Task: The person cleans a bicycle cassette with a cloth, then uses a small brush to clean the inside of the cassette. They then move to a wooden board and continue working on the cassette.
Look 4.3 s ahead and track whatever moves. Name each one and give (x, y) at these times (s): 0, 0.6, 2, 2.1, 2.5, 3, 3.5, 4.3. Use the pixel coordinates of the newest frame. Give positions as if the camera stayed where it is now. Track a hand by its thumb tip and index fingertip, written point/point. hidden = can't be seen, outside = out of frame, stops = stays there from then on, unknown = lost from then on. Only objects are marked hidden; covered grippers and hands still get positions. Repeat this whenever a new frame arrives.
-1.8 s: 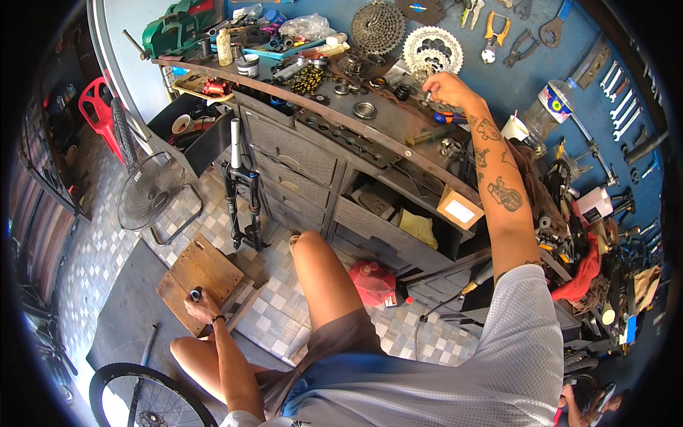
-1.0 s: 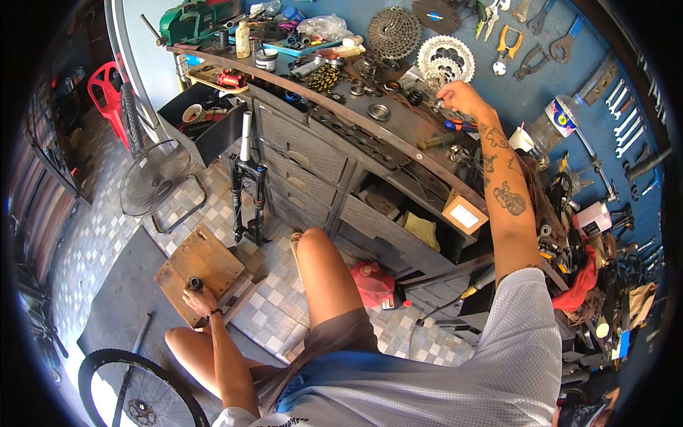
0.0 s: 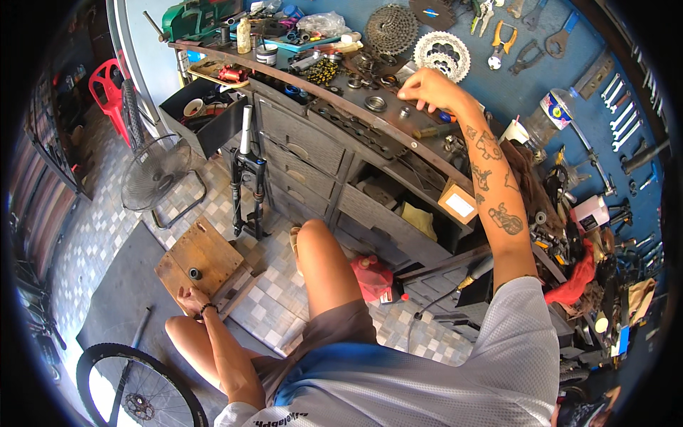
black splined freehub body: (194, 274) (194, 274) (200, 275) (200, 275) (207, 269) stops
left hand: (189, 287)/(180, 288) (169, 288)/(171, 288) (209, 282)/(195, 276) (210, 281)/(197, 276) (217, 275)/(204, 270) stops
right hand: (404, 97)/(404, 97) (514, 150)/(518, 136) (209, 266)/(203, 259) (208, 269)/(202, 261) (212, 264)/(205, 258) (211, 268)/(203, 263) (208, 262)/(211, 260) (205, 265)/(210, 262)

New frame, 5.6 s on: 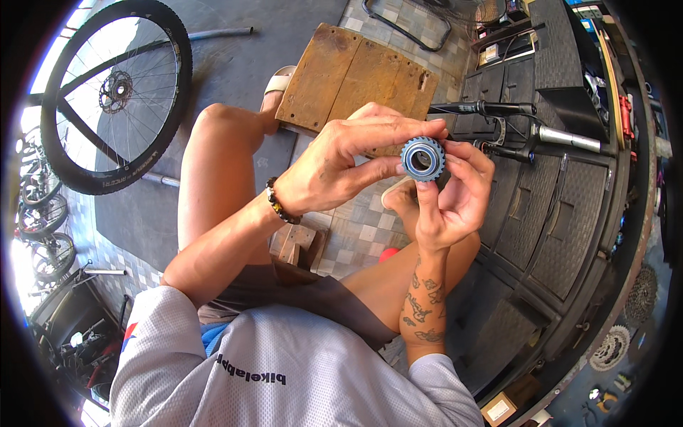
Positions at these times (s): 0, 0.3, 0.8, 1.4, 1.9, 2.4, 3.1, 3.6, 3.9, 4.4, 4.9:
black splined freehub body: (423, 159) (428, 161) (425, 158) (425, 157) (425, 157) (426, 157) (364, 112) stops
left hand: (408, 176)/(439, 125) (411, 175)/(443, 128) (410, 170)/(439, 125) (409, 171)/(441, 126) (408, 171)/(441, 126) (410, 171)/(443, 125) (359, 115)/(352, 96) (325, 73)/(319, 70) (325, 57)/(326, 55) (318, 53)/(320, 48) (315, 48)/(319, 43)
right hand: (417, 173)/(450, 158) (421, 176)/(456, 159) (419, 174)/(453, 157) (417, 173)/(454, 159) (419, 171)/(454, 157) (419, 170)/(455, 157) (395, 184)/(409, 167) outside outside (548, 413)/(543, 413) outside

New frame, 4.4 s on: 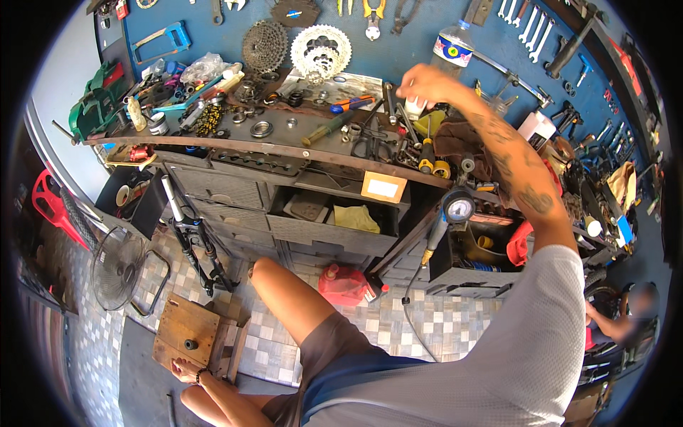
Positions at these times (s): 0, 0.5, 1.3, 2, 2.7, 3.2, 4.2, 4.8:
hammer with blue head and black handle: (569, 49) (569, 49) hidden (165, 377) (205, 367) (154, 360) (181, 366) (182, 365)
silver metal rod: (408, 122) (450, 22) hidden hidden (188, 301) (211, 306) (187, 329) (187, 329)
left hand: (172, 360)/(170, 358) (169, 361)/(167, 358) (157, 354)/(150, 349) (160, 366)/(166, 368) (187, 353)/(190, 351) (159, 359)/(153, 362) (188, 354)/(182, 358) (184, 357)/(182, 363)
right hand: (399, 92)/(406, 96) (448, 38)/(454, 41) unknown

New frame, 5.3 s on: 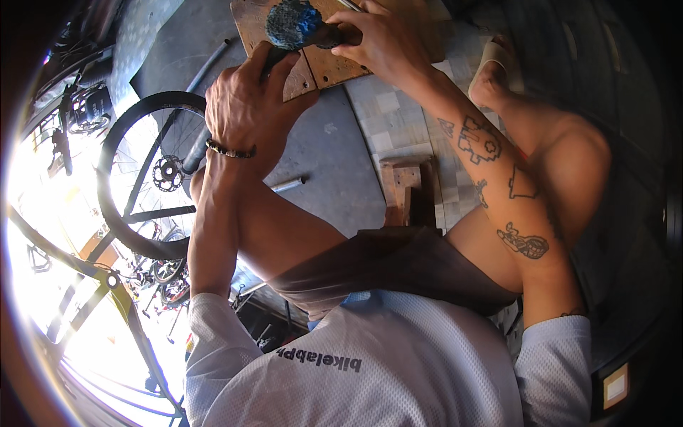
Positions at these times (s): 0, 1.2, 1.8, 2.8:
hammer with blue head and black handle: (272, 59) (271, 56) (272, 60) (205, 52)
silver metal rod: (351, 5) (347, 3) hidden (422, 62)
left hand: (306, 90)/(288, 60) (300, 87)/(287, 50) (300, 97)/(291, 55) (225, 31)/(213, 47)
right hand: (338, 48)/(336, 20) (337, 44)/(333, 17) (341, 47)/(339, 21) (351, 19)/outside

